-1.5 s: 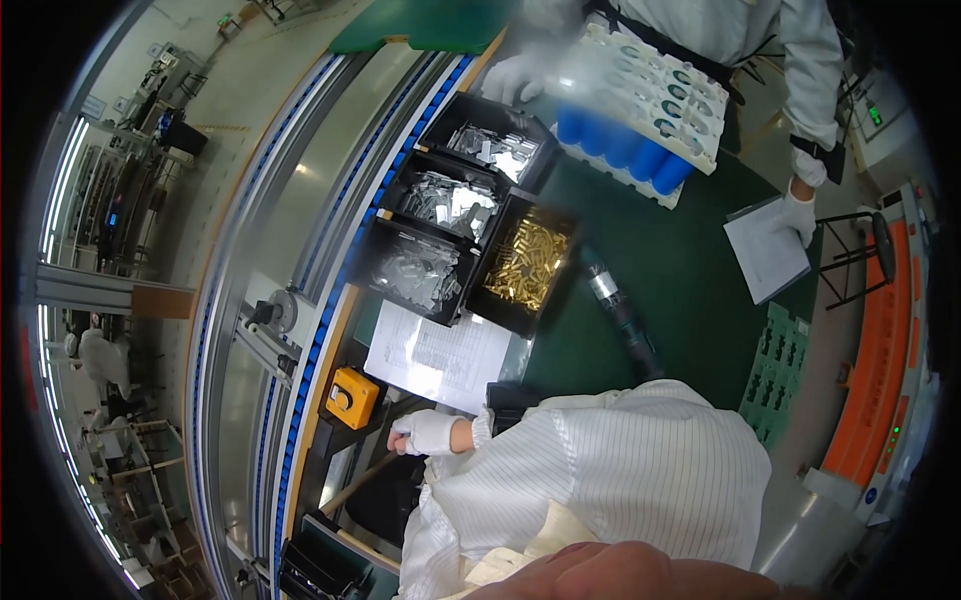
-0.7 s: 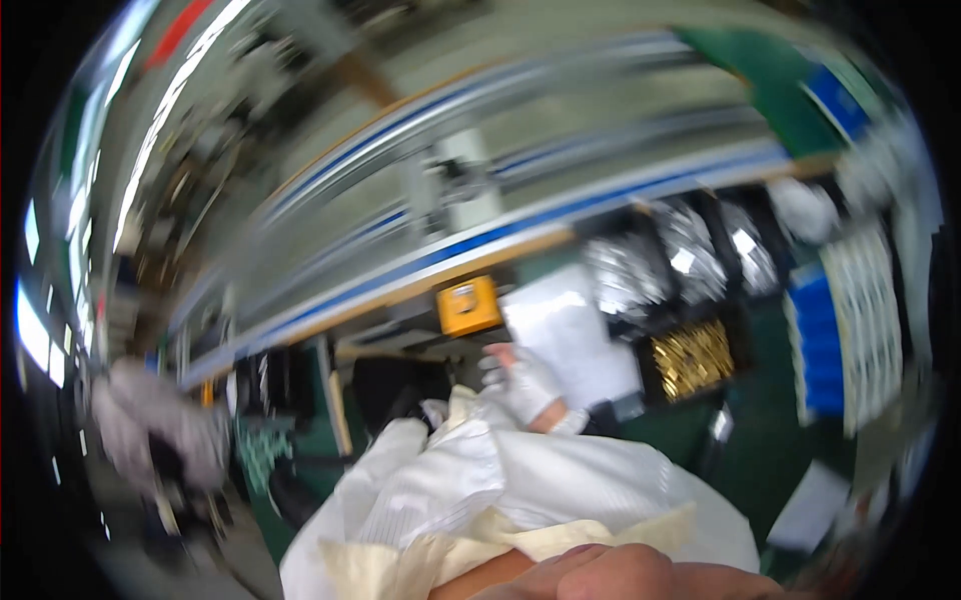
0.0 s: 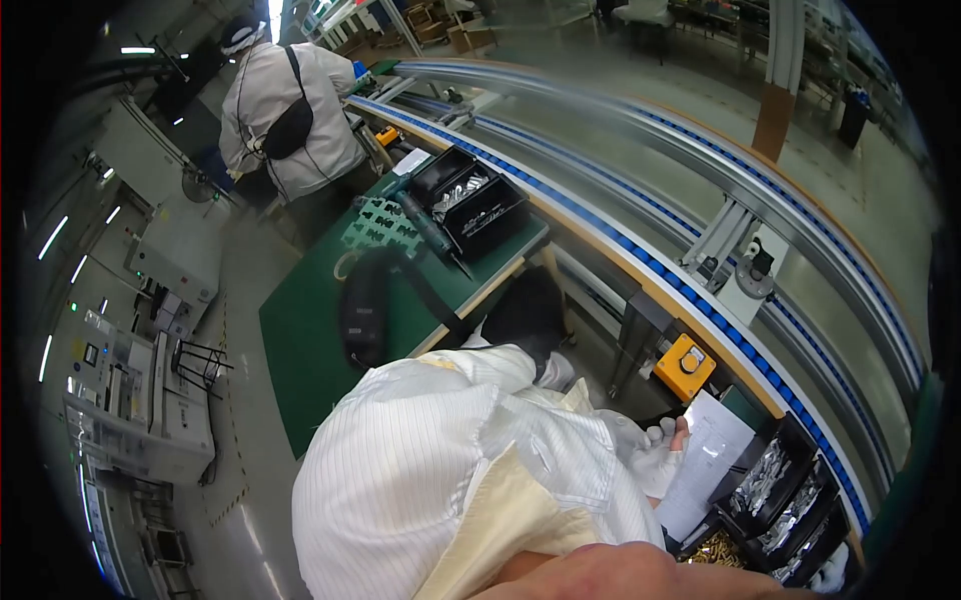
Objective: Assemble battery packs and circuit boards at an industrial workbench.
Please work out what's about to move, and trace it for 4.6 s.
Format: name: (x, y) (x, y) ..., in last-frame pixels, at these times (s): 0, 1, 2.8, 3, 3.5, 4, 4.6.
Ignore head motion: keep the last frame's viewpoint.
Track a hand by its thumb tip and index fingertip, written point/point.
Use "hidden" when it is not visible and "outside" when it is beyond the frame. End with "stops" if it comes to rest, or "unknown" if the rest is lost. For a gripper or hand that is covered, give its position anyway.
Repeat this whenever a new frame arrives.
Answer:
black waist bag: (365, 307) (365, 307) (353, 294) (348, 266) (357, 277) (339, 326) (343, 287)
left hand: (566, 385)/(562, 381) (432, 278)/(436, 261) (335, 272)/(322, 276) (327, 244)/(311, 248) (337, 256)/(320, 257) (321, 303)/(310, 303) (407, 255)/(401, 244)
right hand: (683, 433)/(678, 418) (685, 434)/(683, 420) (685, 434)/(680, 424) (682, 433)/(676, 423) (675, 432)/(673, 423) (668, 429)/(666, 420) (652, 424)/(642, 420)

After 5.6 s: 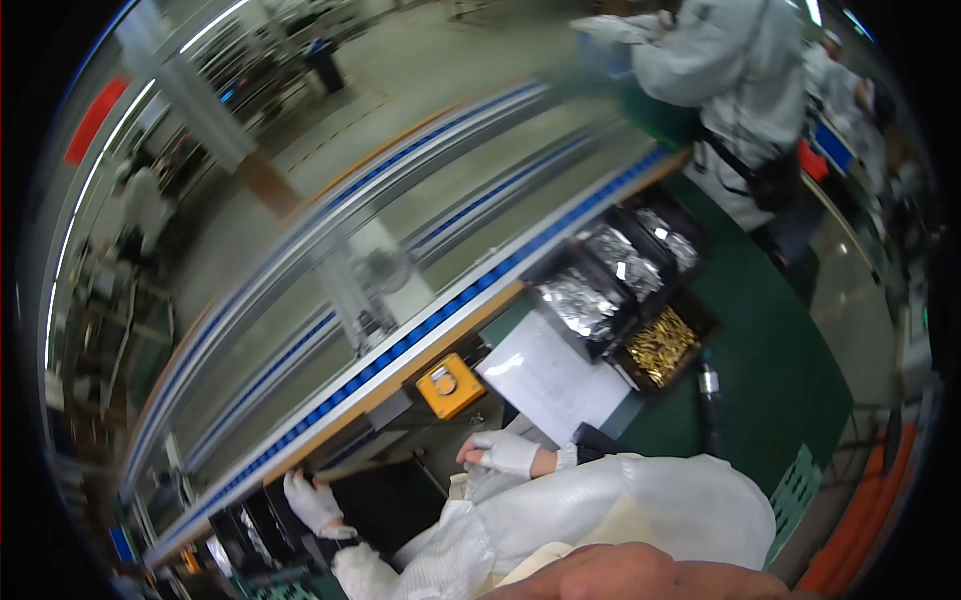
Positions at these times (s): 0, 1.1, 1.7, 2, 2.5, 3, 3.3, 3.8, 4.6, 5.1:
left hand: (305, 482)/(297, 471) (289, 479)/(282, 473) (297, 490)/(283, 480) (299, 490)/(282, 479) (302, 491)/(283, 478) (300, 488)/(282, 477) (297, 481)/(282, 473) (294, 475)/(280, 469) (289, 472)/(278, 472) (287, 473)/(278, 472)
right hand: (468, 457)/(462, 459) (459, 440)/(448, 448) (479, 418)/(469, 430) (481, 417)/(471, 428) (477, 421)/(467, 433) (473, 427)/(461, 440) (475, 419)/(464, 430) (470, 416)/(460, 426) stops

